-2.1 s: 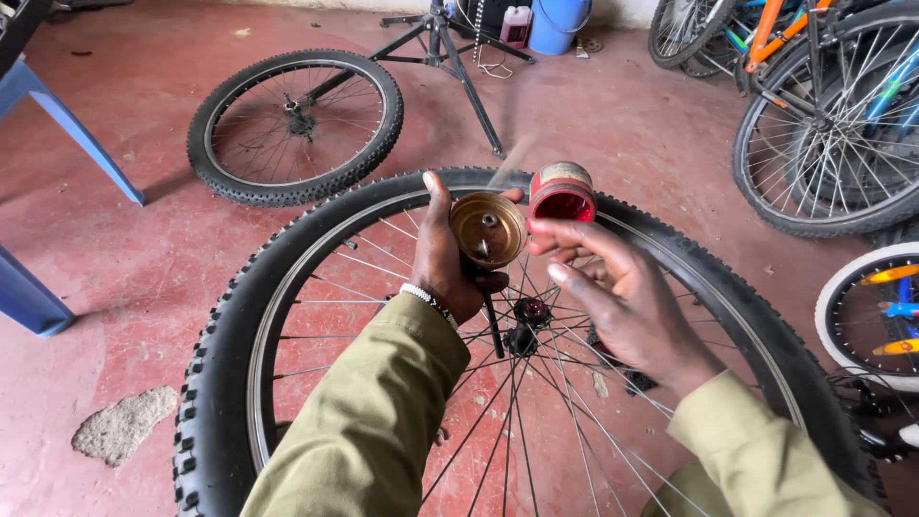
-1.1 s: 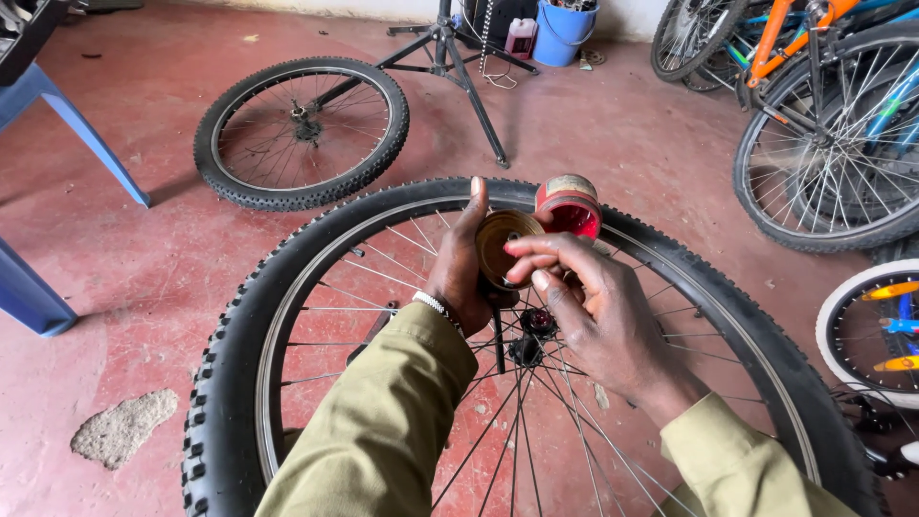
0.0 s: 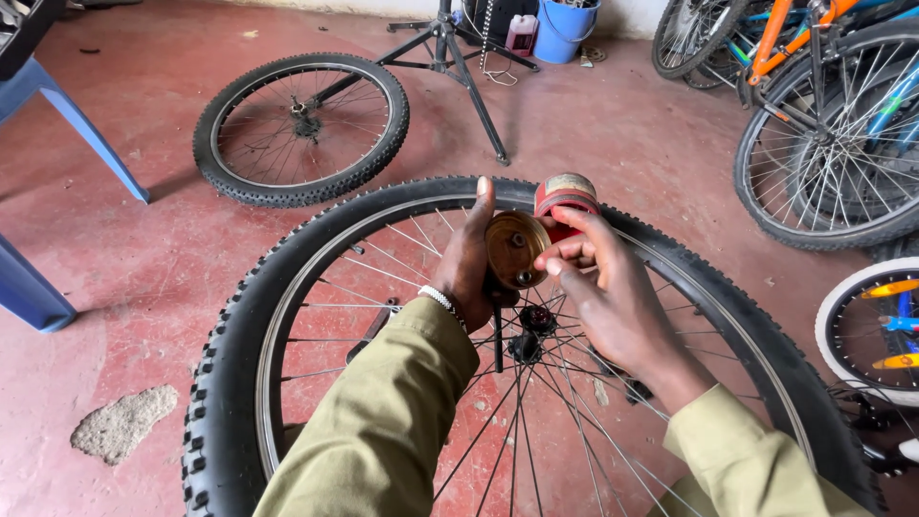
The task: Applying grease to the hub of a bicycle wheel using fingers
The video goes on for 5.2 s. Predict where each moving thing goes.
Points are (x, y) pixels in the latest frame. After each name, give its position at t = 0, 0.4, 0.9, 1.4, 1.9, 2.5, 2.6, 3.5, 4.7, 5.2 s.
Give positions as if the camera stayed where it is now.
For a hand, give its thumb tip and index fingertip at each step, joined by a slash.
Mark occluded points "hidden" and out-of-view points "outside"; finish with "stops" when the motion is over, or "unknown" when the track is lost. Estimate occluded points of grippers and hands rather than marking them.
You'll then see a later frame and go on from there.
round gold metal lid with small parts: (515, 250) (517, 249) (511, 252) (512, 252) (511, 248) (507, 242) (504, 242) (497, 234) (478, 230) (480, 231)
left hand: (480, 178)/(538, 233) (479, 180)/(534, 233) (470, 189)/(519, 230) (472, 185)/(527, 232) (473, 187)/(503, 230) (468, 172)/(512, 220) (448, 178)/(535, 209) (440, 175)/(536, 197) (421, 182)/(504, 192) (423, 182)/(505, 198)
right hand: (551, 260)/(550, 215) (543, 269)/(539, 224) (546, 261)/(547, 192) (603, 263)/(590, 243) (556, 251)/(562, 233) (564, 248)/(577, 218) (564, 246)/(576, 209) (539, 254)/(502, 248) (569, 313)/(554, 311) (596, 317)/(556, 327)

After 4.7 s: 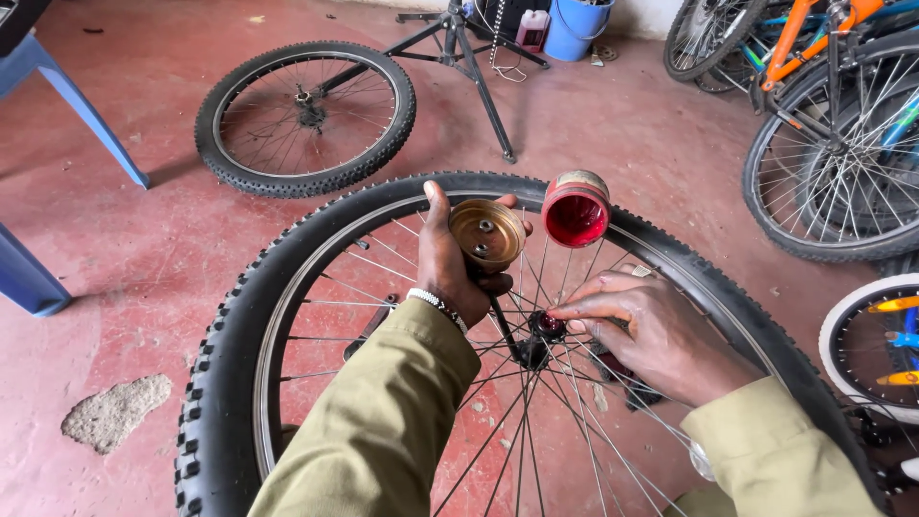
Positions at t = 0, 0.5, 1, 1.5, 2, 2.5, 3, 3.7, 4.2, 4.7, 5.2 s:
right hand: (577, 323)/(561, 321) (604, 329)/(562, 337) (602, 321)/(547, 322) (588, 334)/(549, 335) (574, 356)/(549, 322) (568, 361)/(535, 327) (593, 345)/(554, 320) (558, 292)/(550, 279) (567, 253)/(574, 224) (575, 260)/(572, 249) (571, 260)/(573, 227)

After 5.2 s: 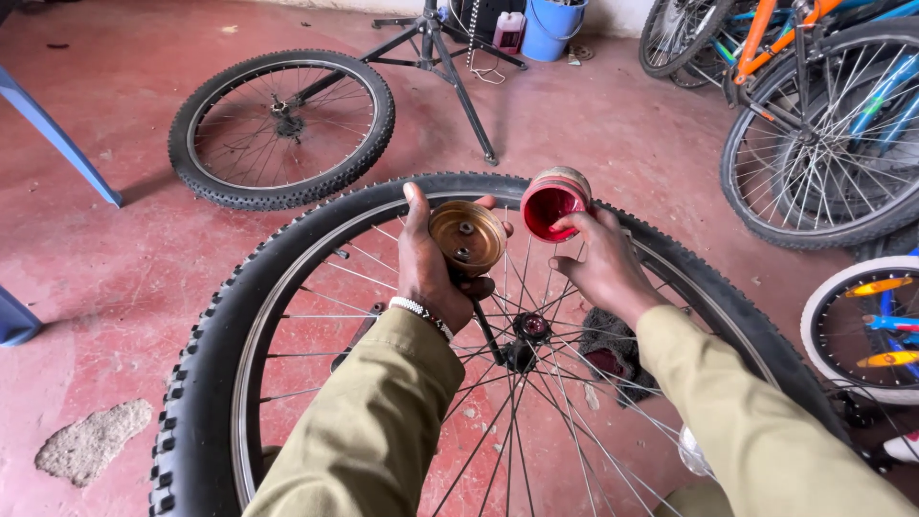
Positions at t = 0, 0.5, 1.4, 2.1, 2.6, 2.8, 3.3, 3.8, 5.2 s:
round gold metal lid with small parts: (465, 237) (464, 238) (461, 235) (462, 235) (471, 239) (470, 240) (475, 241) (477, 241) (494, 214)
left hand: (408, 185)/(491, 197) (400, 185)/(488, 198) (400, 183)/(486, 197) (402, 183)/(488, 197) (417, 182)/(497, 198) (417, 187)/(494, 202) (417, 186)/(496, 201) (420, 185)/(499, 202) (430, 186)/(477, 211)
right hand: (554, 262)/(554, 228) (561, 352)/(534, 315) (539, 354)/(514, 322) (555, 352)/(523, 336) (568, 271)/(564, 239) (583, 259)/(559, 242) (562, 260)/(551, 254) (555, 262)/(551, 237) (501, 205)/(519, 185)

